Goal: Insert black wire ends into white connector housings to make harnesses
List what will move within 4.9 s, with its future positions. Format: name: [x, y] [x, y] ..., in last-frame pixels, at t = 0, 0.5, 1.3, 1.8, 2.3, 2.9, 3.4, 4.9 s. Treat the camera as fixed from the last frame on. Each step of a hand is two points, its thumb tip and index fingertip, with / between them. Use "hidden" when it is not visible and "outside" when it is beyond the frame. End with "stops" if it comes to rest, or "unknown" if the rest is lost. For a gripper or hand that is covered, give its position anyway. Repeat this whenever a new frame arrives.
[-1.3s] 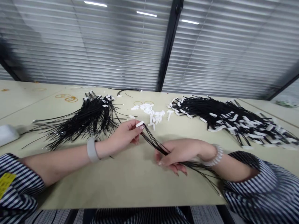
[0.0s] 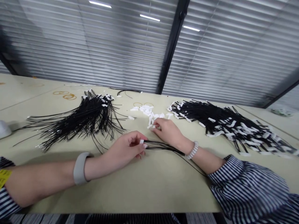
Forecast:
black wire bundle with white connector: [172, 149] [174, 151] [176, 155] [177, 158] [163, 159] [158, 154] [160, 153] [170, 150]
white connector housing: [153, 127] [150, 135] [150, 144] [147, 150] [143, 157] [140, 154] [144, 150] [140, 134]
left hand: [148, 144]/[146, 144] [146, 145]/[145, 146] [149, 151]/[144, 155] [151, 156]/[147, 161] [142, 155]/[147, 159] [141, 153]/[145, 154] [145, 153]/[145, 156] [144, 140]/[140, 146]
right hand: [154, 129]/[156, 128] [154, 136]/[150, 134] [155, 139]/[145, 144] [149, 146]/[143, 153] [159, 159]/[159, 162] [160, 155]/[161, 156] [163, 148]/[163, 152] [170, 140]/[169, 146]

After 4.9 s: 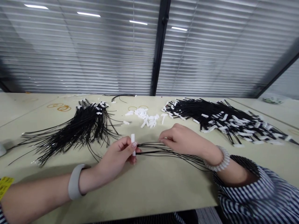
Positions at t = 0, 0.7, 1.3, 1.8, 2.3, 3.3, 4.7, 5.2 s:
black wire bundle with white connector: [164, 151] [166, 149] [159, 155] [157, 158] [157, 160] [160, 170] [159, 149] [158, 148]
white connector housing: [133, 138] [133, 138] [137, 142] [138, 144] [137, 145] [139, 150] [123, 132] [124, 133]
left hand: [138, 144]/[134, 150] [138, 142]/[134, 150] [141, 147]/[138, 153] [143, 151]/[140, 157] [143, 152]/[140, 158] [145, 156]/[141, 164] [129, 136]/[131, 142] [129, 137]/[130, 143]
right hand: [163, 141]/[163, 147] [183, 107]/[178, 99] [154, 137]/[148, 136] [151, 141]/[145, 137] [153, 142]/[146, 140] [155, 145]/[143, 147] [159, 139]/[158, 143] [171, 126]/[167, 123]

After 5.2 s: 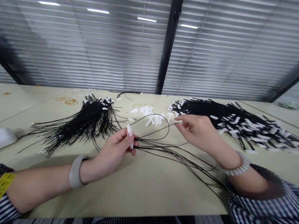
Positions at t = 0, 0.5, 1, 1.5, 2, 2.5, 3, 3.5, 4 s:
black wire bundle with white connector: [164, 147] [158, 145] [156, 146] [155, 146] [168, 148] [161, 155] [160, 157] [162, 157] [163, 158]
white connector housing: [129, 129] [130, 130] [132, 131] [135, 133] [134, 131] [140, 140] [143, 144] [144, 146] [145, 148]
left hand: [135, 134]/[136, 140] [137, 135]/[136, 140] [138, 134]/[137, 141] [141, 138]/[140, 145] [139, 135]/[137, 142] [145, 145]/[142, 153] [148, 151]/[146, 158] [148, 153]/[145, 161] [148, 154]/[143, 163]
right hand: [178, 125]/[175, 122] [160, 148]/[160, 146] [159, 143]/[164, 148] [156, 141]/[159, 147] [214, 100]/[210, 90] [161, 138]/[152, 135] [158, 142]/[153, 134] [156, 144]/[153, 137] [155, 143]/[155, 139]

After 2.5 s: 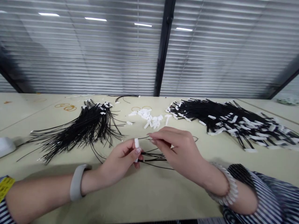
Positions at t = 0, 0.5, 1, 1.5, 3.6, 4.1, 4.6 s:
black wire bundle with white connector: [158, 157] [157, 159] [158, 160] [159, 161] [163, 152] [159, 146] [159, 149]
white connector housing: [137, 143] [140, 147] [141, 149] [142, 151] [129, 134] [126, 132] [127, 132]
left hand: [142, 149]/[140, 156] [145, 154]/[143, 161] [145, 156]/[142, 164] [145, 157]/[141, 167] [136, 138]/[135, 145] [132, 135]/[132, 140] [132, 135]/[133, 139]
right hand: [157, 140]/[148, 138] [154, 145]/[149, 137] [152, 147]/[149, 140] [151, 146]/[152, 141] unknown

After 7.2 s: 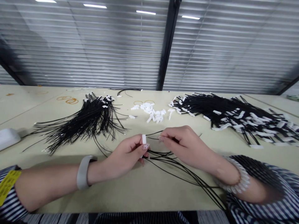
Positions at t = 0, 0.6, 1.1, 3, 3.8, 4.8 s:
black wire bundle with white connector: [171, 159] [172, 159] [173, 159] [166, 147] [164, 141] [163, 157]
white connector housing: [144, 139] [144, 140] [145, 141] [135, 128] [131, 126] [145, 141]
left hand: [149, 146]/[147, 153] [149, 147]/[146, 154] [149, 147]/[146, 155] [142, 132]/[140, 138] [137, 128]/[136, 133] [151, 147]/[147, 155]
right hand: [162, 138]/[167, 149] [163, 137]/[170, 147] [161, 141]/[162, 150] [166, 141]/[170, 150] [216, 103]/[212, 92] [162, 138]/[156, 130]

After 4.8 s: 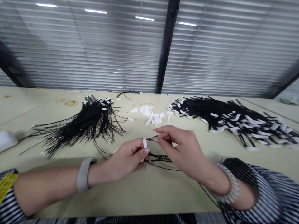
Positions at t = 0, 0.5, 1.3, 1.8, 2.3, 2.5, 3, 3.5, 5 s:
black wire bundle with white connector: [163, 159] [164, 160] [162, 162] [170, 156] [168, 150] [168, 149] [169, 153] stops
white connector housing: [145, 143] [146, 146] [148, 151] [141, 137] [138, 132] [136, 131] [138, 133] [139, 134] [140, 135]
left hand: [150, 149]/[146, 157] [151, 152]/[147, 160] [148, 156]/[147, 164] [147, 143]/[147, 148] [144, 137]/[142, 141] [144, 136]/[141, 140] [146, 138]/[143, 143] [146, 138]/[144, 143] [147, 140]/[145, 146]
right hand: [161, 140]/[155, 133] [158, 140]/[155, 132] [156, 146]/[155, 141] [171, 131]/[177, 136] [173, 140]/[180, 145] [172, 142]/[170, 146] [156, 146]/[161, 155] [155, 148]/[164, 157] [165, 133]/[164, 136]

